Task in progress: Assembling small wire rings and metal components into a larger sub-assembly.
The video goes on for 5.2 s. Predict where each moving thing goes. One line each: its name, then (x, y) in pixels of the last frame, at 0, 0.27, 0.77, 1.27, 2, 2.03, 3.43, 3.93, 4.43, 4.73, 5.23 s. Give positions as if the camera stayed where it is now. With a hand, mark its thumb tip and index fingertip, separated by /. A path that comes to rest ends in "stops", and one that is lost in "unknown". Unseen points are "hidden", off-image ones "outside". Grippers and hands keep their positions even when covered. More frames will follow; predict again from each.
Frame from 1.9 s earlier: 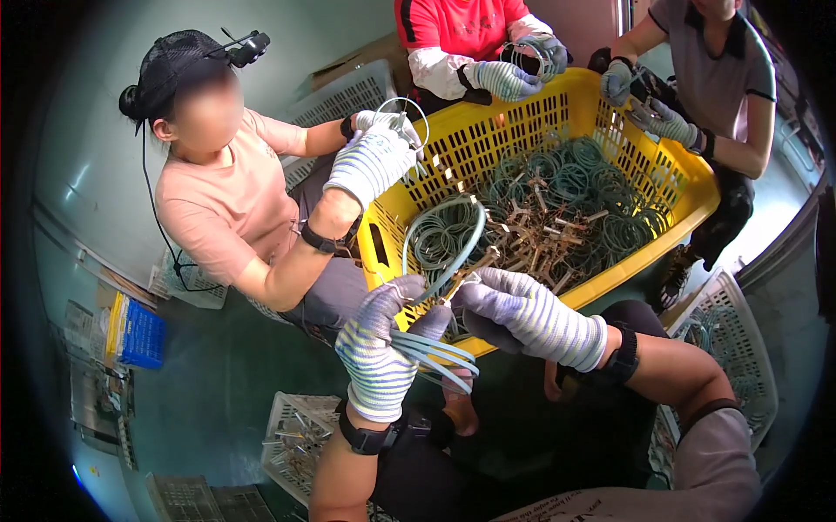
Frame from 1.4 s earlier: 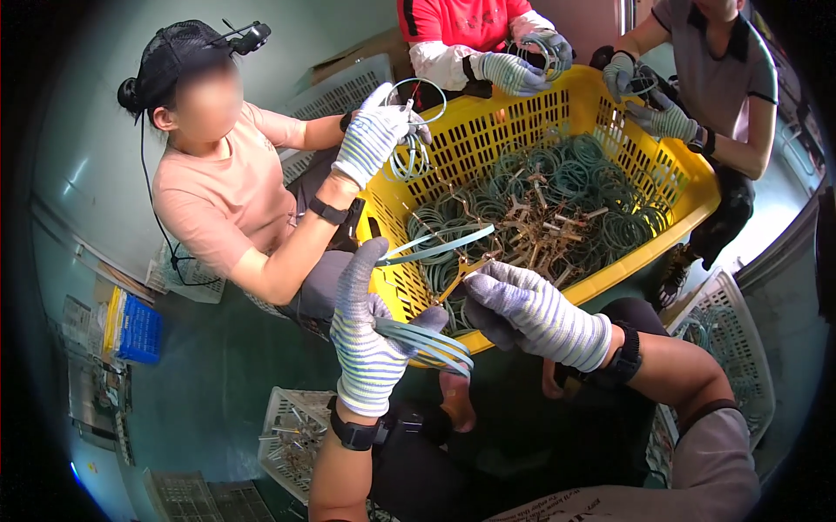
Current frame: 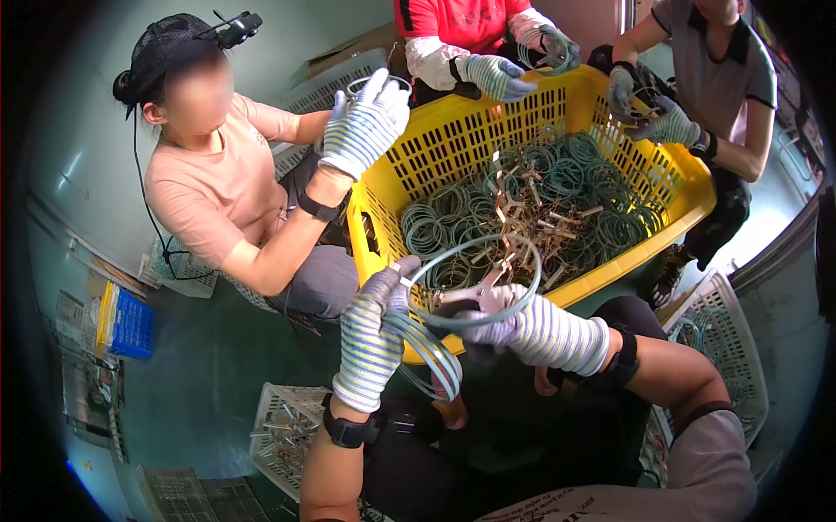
three-pronged copper ring holder: (494, 268) (491, 265) (482, 269) (517, 210) (458, 290) (458, 289) (456, 264) (446, 271) (451, 273) (452, 275) (457, 264)
small bunch of light blue rings: (425, 352) (433, 354) (441, 360) (406, 386) (324, 387) (326, 388) (387, 398) (395, 374) (426, 372) stops
left hand: (400, 292)/(410, 263) (416, 307)/(423, 269) (418, 307)/(423, 269) (428, 336)/(441, 313) (315, 297)/(325, 283) (326, 303)/(334, 289) (399, 328)/(375, 288) (370, 291)/(342, 249) (412, 313)/(416, 288) (415, 317)/(415, 286) (435, 325)/(398, 276)
right hand: (463, 325)/(442, 312) (459, 335)/(450, 336) (459, 322)/(457, 343) (509, 236)/(492, 262) (479, 313)/(478, 289) (478, 312)/(479, 290) (481, 282)/(477, 282) (484, 272)/(465, 318) (479, 279)/(477, 305) (479, 280)/(476, 303) (494, 262)/(466, 311)

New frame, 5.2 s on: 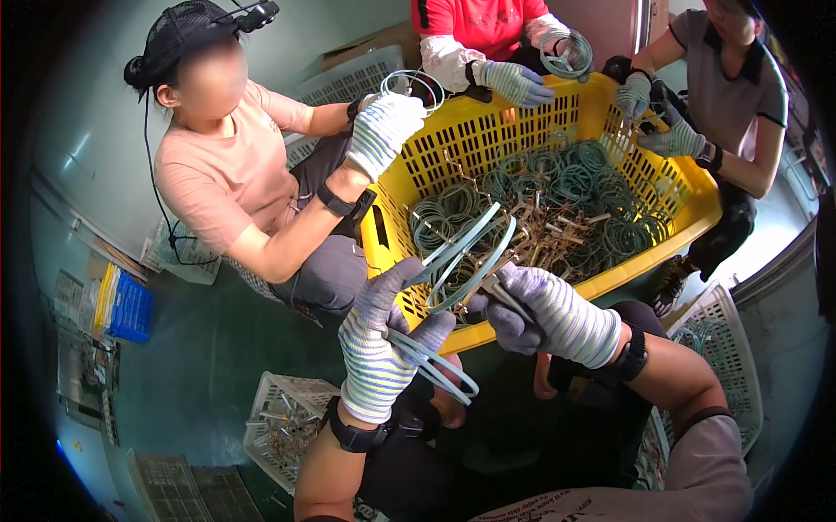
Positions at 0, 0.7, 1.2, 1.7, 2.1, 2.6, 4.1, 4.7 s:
three-pronged copper ring holder: (470, 258) (523, 258) (546, 225) (529, 232) (458, 293) (463, 270) (445, 281) (451, 263)
small bunch of light blue rings: (432, 365) (427, 365) (415, 339) (359, 372) (352, 363) (369, 375) (413, 368) (412, 358)
left hand: (445, 318)/(411, 267) (408, 295)/(417, 265) (379, 290)/(381, 253) (331, 289)/(340, 284) (322, 280)/(335, 268) (351, 307)/(355, 272) (381, 295)/(381, 281) (401, 297)/(392, 269)
right hand: (506, 258)/(476, 305) (478, 321)/(457, 326) (509, 262)/(493, 288) (503, 281)/(495, 283) (491, 316)/(482, 285) (495, 296)/(487, 268) (476, 303)/(472, 310) (495, 282)/(482, 313)

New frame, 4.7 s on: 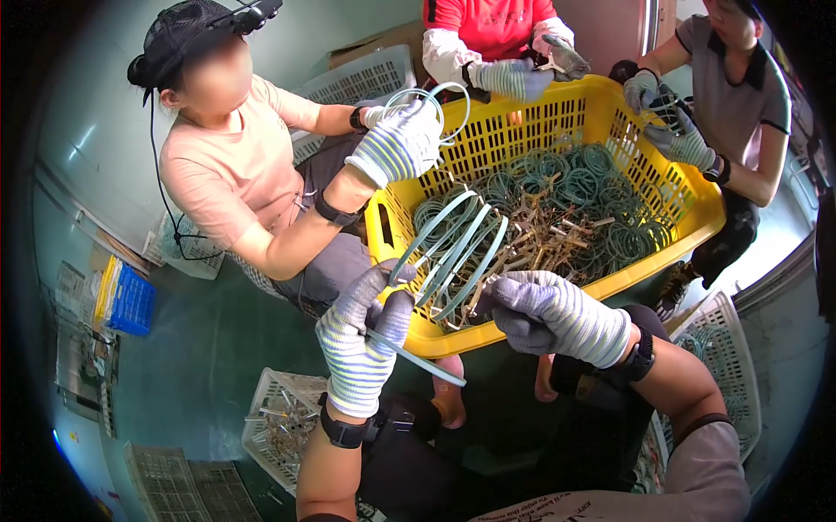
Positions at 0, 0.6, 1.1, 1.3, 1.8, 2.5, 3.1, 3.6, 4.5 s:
three-pronged copper ring holder: (457, 264) (474, 239) (516, 227) (483, 284) (552, 189) (459, 285) (466, 273) (464, 249) (464, 248)
small bunch of light blue rings: (417, 358) (392, 369) (417, 364) (424, 365) (458, 269) (387, 253) (395, 261) hidden hidden
left hand: (407, 296)/(398, 268) (361, 279)/(362, 257) (393, 286)/(399, 267) (407, 298)/(415, 267) (412, 314)/(414, 301) (350, 282)/(363, 281) (393, 318)/(383, 287) (357, 284)/(321, 234) (388, 278)/(369, 238)
right hand: (500, 283)/(487, 313) (518, 258)/(487, 294) (501, 289)/(479, 313) (483, 349)/(453, 351) (532, 243)/(509, 251) (491, 313)/(489, 288) (504, 301)/(494, 273) (509, 277)/(505, 298) (508, 277)/(495, 308)

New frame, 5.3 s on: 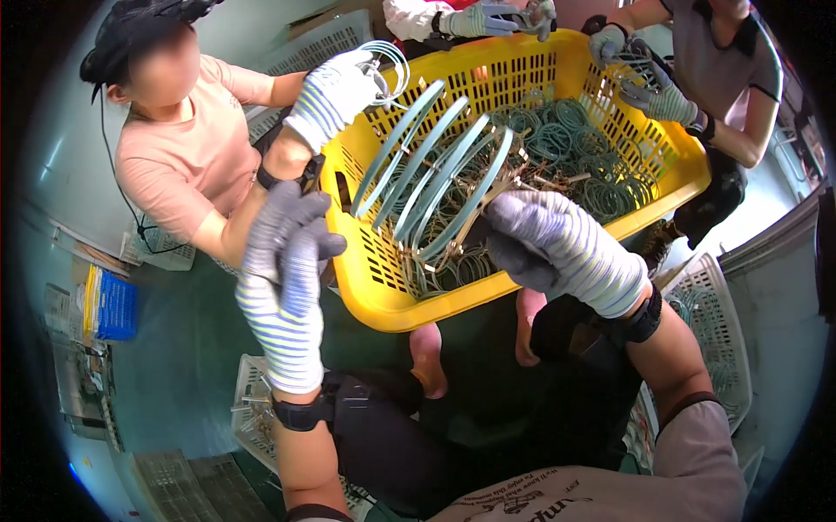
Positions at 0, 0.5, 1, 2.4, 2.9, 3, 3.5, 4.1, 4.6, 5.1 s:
three-pronged copper ring holder: (438, 176) (620, 99) (660, 119) (641, 112) (568, 115) (551, 122) (497, 118) (508, 136) (507, 138) (533, 125)
large bunch of light blue rings: hidden hidden (470, 278) (451, 237) (482, 217) (475, 238) (426, 240) (349, 340) (380, 280) (407, 336)
left hand: (310, 231)/(300, 189) (473, 211)/(470, 224) (447, 290)/(452, 274) (440, 252)/(474, 207) (457, 232)/(466, 140) (458, 252)/(464, 154) (410, 226)/(392, 161) (391, 273)/(416, 266) (340, 208)/(336, 196) (436, 284)/(450, 260)
right hand: (506, 201)/(482, 244) (639, 136)/(632, 168) (685, 142)/(684, 168) (639, 129)/(636, 159) (528, 160)/(506, 153) (512, 167)/(490, 158) (475, 178)/(440, 182) (462, 212)/(439, 185) (474, 201)/(460, 215) (510, 168)/(492, 185)

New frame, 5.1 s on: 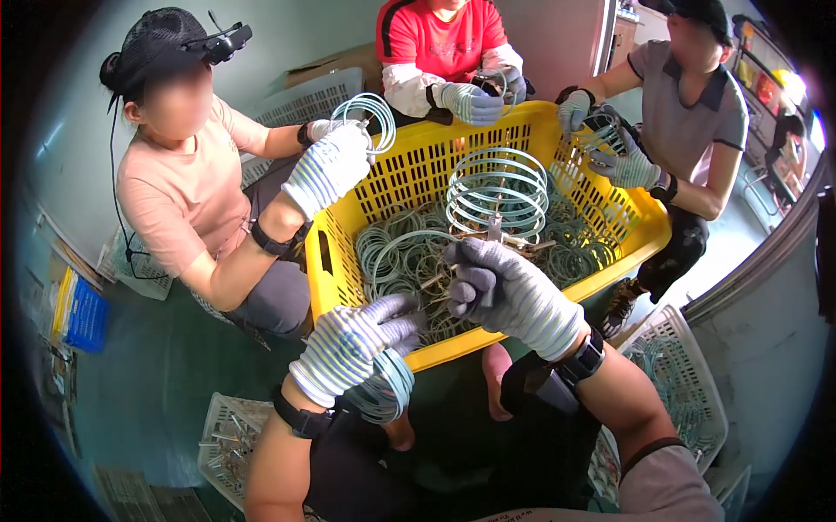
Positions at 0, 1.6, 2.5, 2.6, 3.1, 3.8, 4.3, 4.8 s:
three-pronged copper ring holder: (496, 204) (431, 267) (419, 279) (418, 279) (416, 268) (422, 258) (414, 259) (406, 247)
large bunch of light blue rings: (380, 382) (293, 355) (327, 380) (326, 380) (337, 382) (332, 363) (338, 367) (292, 366)
left hand: (408, 338)/(420, 318) (302, 272)/(318, 262) (343, 306)/(344, 290) (344, 308)/(344, 291) (351, 314)/(346, 295) (340, 295)/(331, 254) (351, 309)/(351, 281) (311, 314)/(307, 290)
right hand: (475, 241)/(459, 255) (467, 293)/(455, 279) (464, 302)/(465, 298) (465, 302)/(463, 298) (468, 290)/(464, 296) (474, 276)/(472, 306) (472, 274)/(459, 311) (454, 285)/(452, 297)

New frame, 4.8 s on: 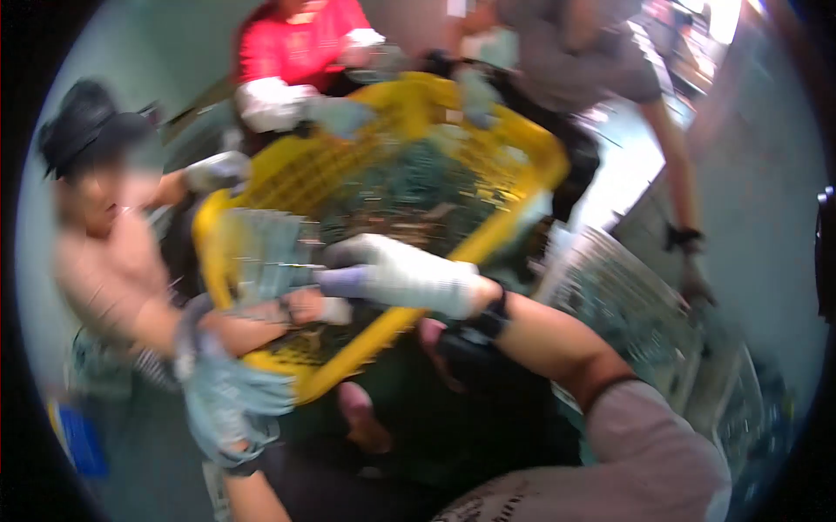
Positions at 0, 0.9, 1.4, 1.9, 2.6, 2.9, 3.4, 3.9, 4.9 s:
three-pronged copper ring holder: (272, 261) (605, 336) (605, 355) hidden hidden hidden hidden hidden hidden
large bunch of light blue rings: (238, 405) (229, 392) (232, 396) (163, 470) outside outside hidden (242, 381) (276, 384)
three-pronged copper ring holder: hidden hidden hidden hidden hidden hidden (159, 493) (296, 250) (310, 229)
left hand: (233, 351)/(226, 331) (264, 331)/(249, 297) (190, 325)/(198, 307) (120, 394)/(136, 365) outside outside outside/(158, 519) (269, 319)/(282, 318) (235, 318)/(241, 296)
right hand: (322, 281)/(333, 293) (635, 345)/(627, 352) (639, 361)/(635, 364) (447, 126)/(419, 133) (314, 222)/(303, 246) (306, 235)/(298, 261) (287, 311)/(299, 328) (283, 271)/(268, 273) (306, 245)/(315, 258)

